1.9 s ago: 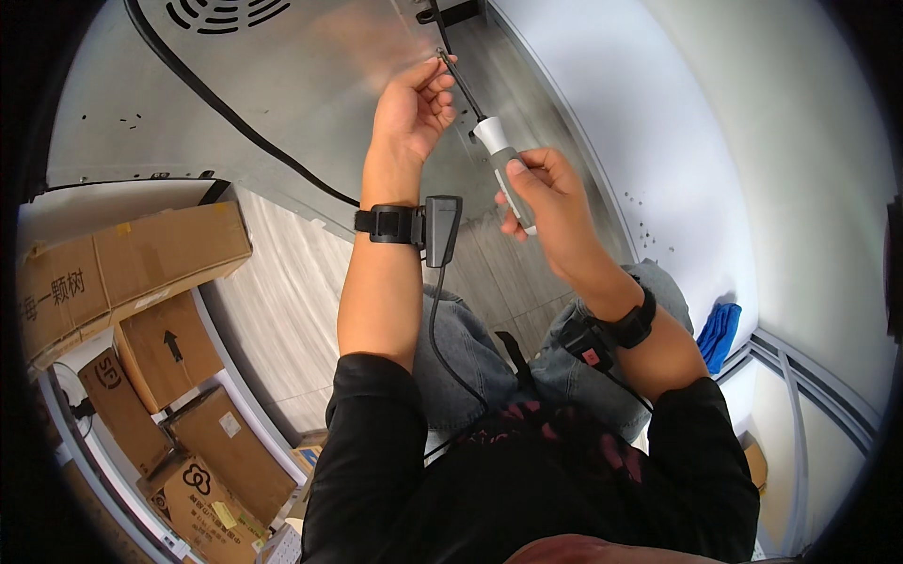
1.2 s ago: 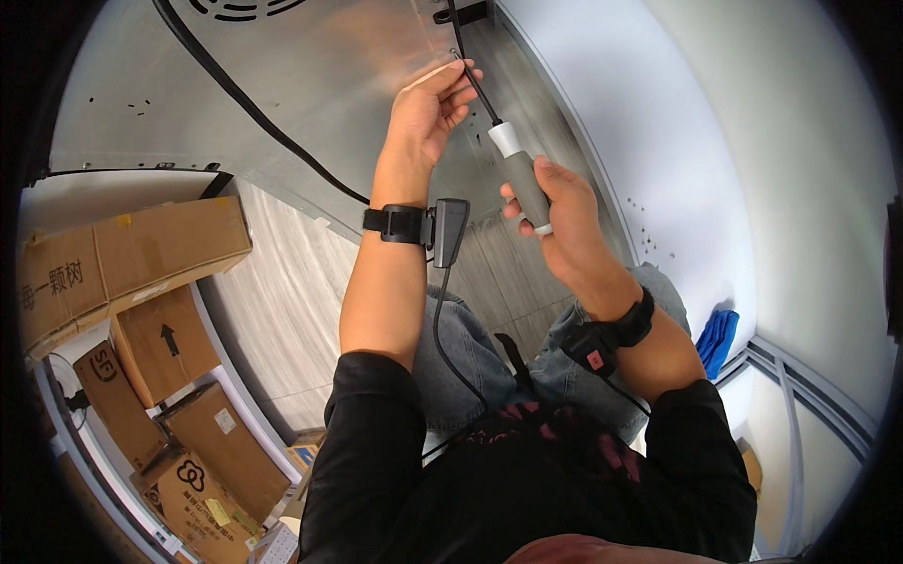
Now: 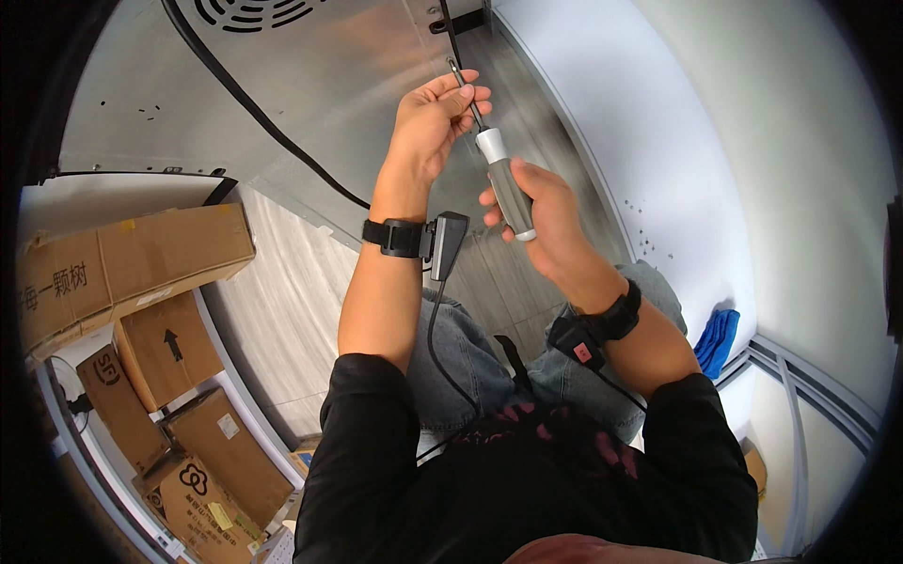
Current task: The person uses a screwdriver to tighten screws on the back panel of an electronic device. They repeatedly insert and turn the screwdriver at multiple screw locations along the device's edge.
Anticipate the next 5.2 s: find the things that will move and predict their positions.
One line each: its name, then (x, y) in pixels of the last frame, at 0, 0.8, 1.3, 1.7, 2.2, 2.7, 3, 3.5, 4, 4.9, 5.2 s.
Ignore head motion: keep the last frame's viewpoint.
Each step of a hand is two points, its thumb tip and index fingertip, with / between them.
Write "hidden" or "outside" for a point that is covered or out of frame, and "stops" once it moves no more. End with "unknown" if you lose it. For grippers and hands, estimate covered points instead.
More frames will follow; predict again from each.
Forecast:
left hand: (468, 86)/(476, 77) (467, 89)/(475, 89) (467, 84)/(478, 91) (472, 84)/(483, 97) (475, 85)/(483, 98) (470, 88)/(484, 92) (470, 83)/(476, 80) (473, 84)/(462, 72) stops
right hand: (505, 164)/(500, 178) (510, 164)/(504, 176) (494, 184)/(514, 171) (497, 184)/(522, 163) (497, 188)/(522, 165) (503, 175)/(521, 165) (505, 181)/(513, 179) (506, 180)/(510, 185) (532, 160)/(514, 180) (527, 164)/(508, 191) (527, 169)/(507, 191)

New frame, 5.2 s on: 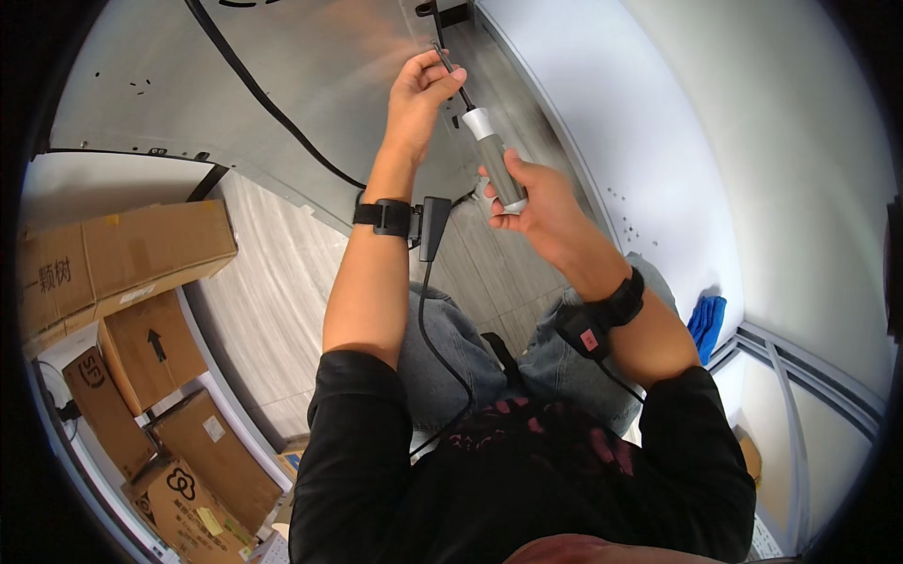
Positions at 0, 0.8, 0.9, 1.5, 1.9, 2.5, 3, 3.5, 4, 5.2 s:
grey and white screwdriver: (481, 128) (483, 127) (485, 127) (481, 128) (485, 128) (491, 125) (559, 93) (689, 140) (656, 229) (569, 172)
small silver screw: hidden hidden hidden hidden hidden hidden hidden hidden (589, 184) (476, 151)
left hand: (458, 70)/(449, 55) (461, 75)/(449, 53) (462, 74)/(450, 52) (465, 77)/(449, 53) (465, 76)/(450, 52) (463, 73)/(449, 51) (464, 84)/(453, 63) (530, 158)/(529, 140) (586, 187)/(590, 176) (465, 154)/(474, 150)
right hand: (511, 150)/(491, 173) (515, 141)/(497, 164) (512, 144)/(495, 167) (505, 153)/(492, 173) (513, 145)/(497, 166) (529, 141)/(504, 156) (607, 104)/(585, 116) (713, 162)/(702, 160) (663, 248)/(664, 246) (594, 189)/(596, 169)

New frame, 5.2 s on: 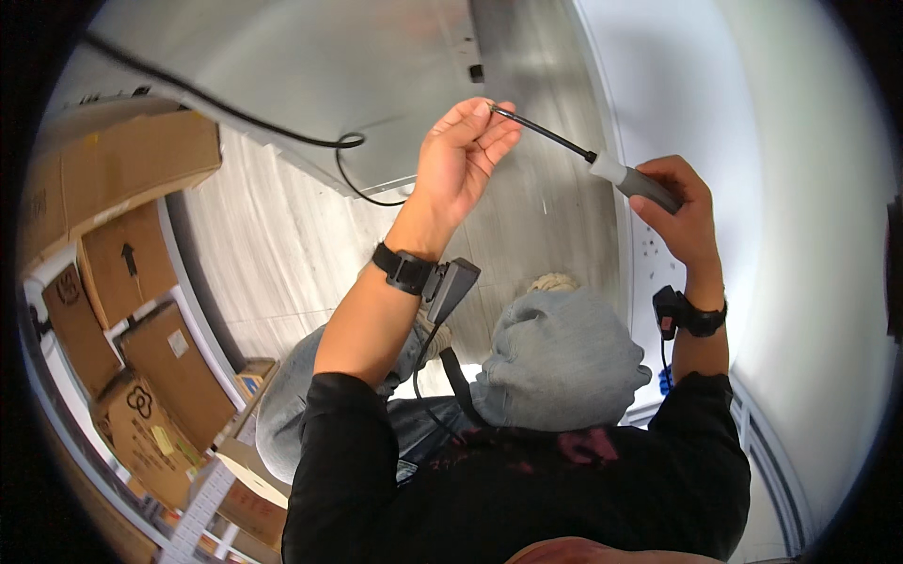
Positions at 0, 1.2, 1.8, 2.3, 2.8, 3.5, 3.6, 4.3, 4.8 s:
grey and white screwdriver: (607, 168) (254, 196) (255, 170) (243, 175) (234, 178) stops
small silver screw: (492, 106) (231, 88) (235, 65) (229, 67) (230, 67) (206, 83) (206, 83) (196, 83) (191, 88)
left hand: (477, 107)/(490, 105) (221, 95)/(235, 85) (227, 73)/(237, 69) (222, 73)/(232, 71) (220, 75)/(232, 69) (220, 73)/(236, 69) (220, 72)/(236, 67) (221, 86)/(242, 70) (219, 87)/(245, 70)
right hand: (632, 201)/(642, 176) (263, 250)/(278, 225) (259, 219)/(274, 194) (247, 217)/(263, 199) (242, 212)/(250, 203) (241, 210)/(242, 208) (240, 211)/(241, 210) (254, 195)/(247, 210) (244, 195)/(241, 208)

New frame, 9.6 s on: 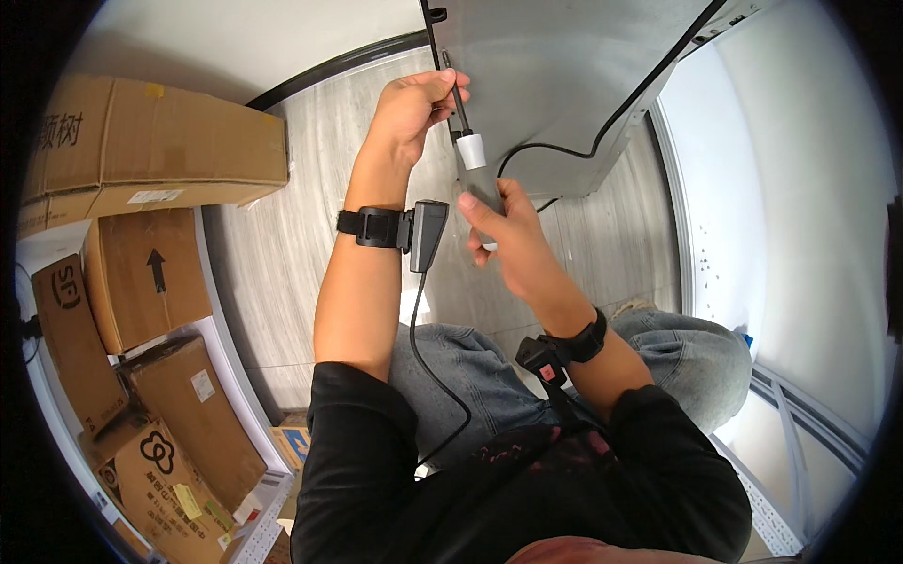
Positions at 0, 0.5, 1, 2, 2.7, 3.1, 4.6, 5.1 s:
grey and white screwdriver: (473, 157) (478, 153) (477, 151) (482, 152) (474, 152) (479, 150) (515, 166) (739, 121)
left hand: (449, 71)/(461, 79) (452, 67)/(468, 71) (450, 65)/(464, 70) (450, 68)/(458, 59) (447, 62)/(456, 61) (445, 65)/(459, 60) (434, 73)/(448, 64) (550, 143)/(558, 149)
right hand: (485, 173)/(466, 200) (497, 165)/(467, 192) (494, 166)/(476, 184) (501, 158)/(487, 172) (488, 155)/(478, 170) (497, 146)/(476, 171) (545, 167)/(520, 186) (770, 143)/(749, 143)

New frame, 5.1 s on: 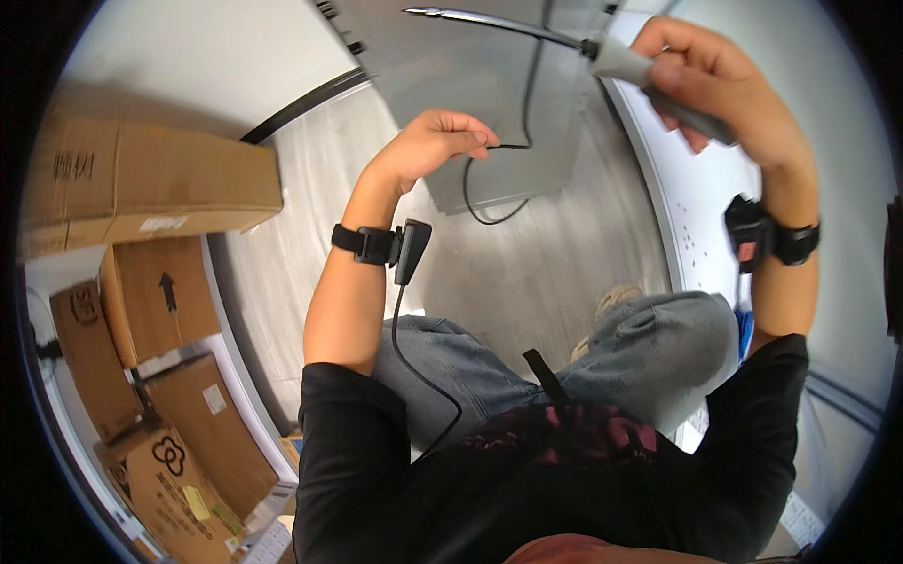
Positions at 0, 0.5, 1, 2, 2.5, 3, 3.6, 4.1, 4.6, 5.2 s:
grey and white screwdriver: (615, 61) (758, 211) (746, 246) (704, 231) (654, 184) (652, 174) (694, 144) (660, 159) (609, 161) (594, 155)
small silver screw: hidden hidden hidden (661, 175) (587, 150) (577, 168) (603, 116) (579, 97) (567, 99) (562, 94)
left hand: (481, 137)/(492, 141) (654, 203)/(654, 198) (681, 236)/(688, 228) (655, 172)/(658, 169) (581, 151)/(588, 145) (570, 167)/(573, 162) (596, 113)/(599, 108) (571, 92)/(579, 95) (562, 91)/(568, 93) (558, 85)/(564, 87)
right hand: (650, 69)/(640, 81) (759, 225)/(756, 223) (743, 254)/(740, 252) (711, 252)/(708, 232) (675, 203)/(663, 182) (679, 190)/(665, 169) (717, 167)/(710, 142) (682, 197)/(687, 172) (612, 191)/(621, 182) (595, 185)/(603, 178)

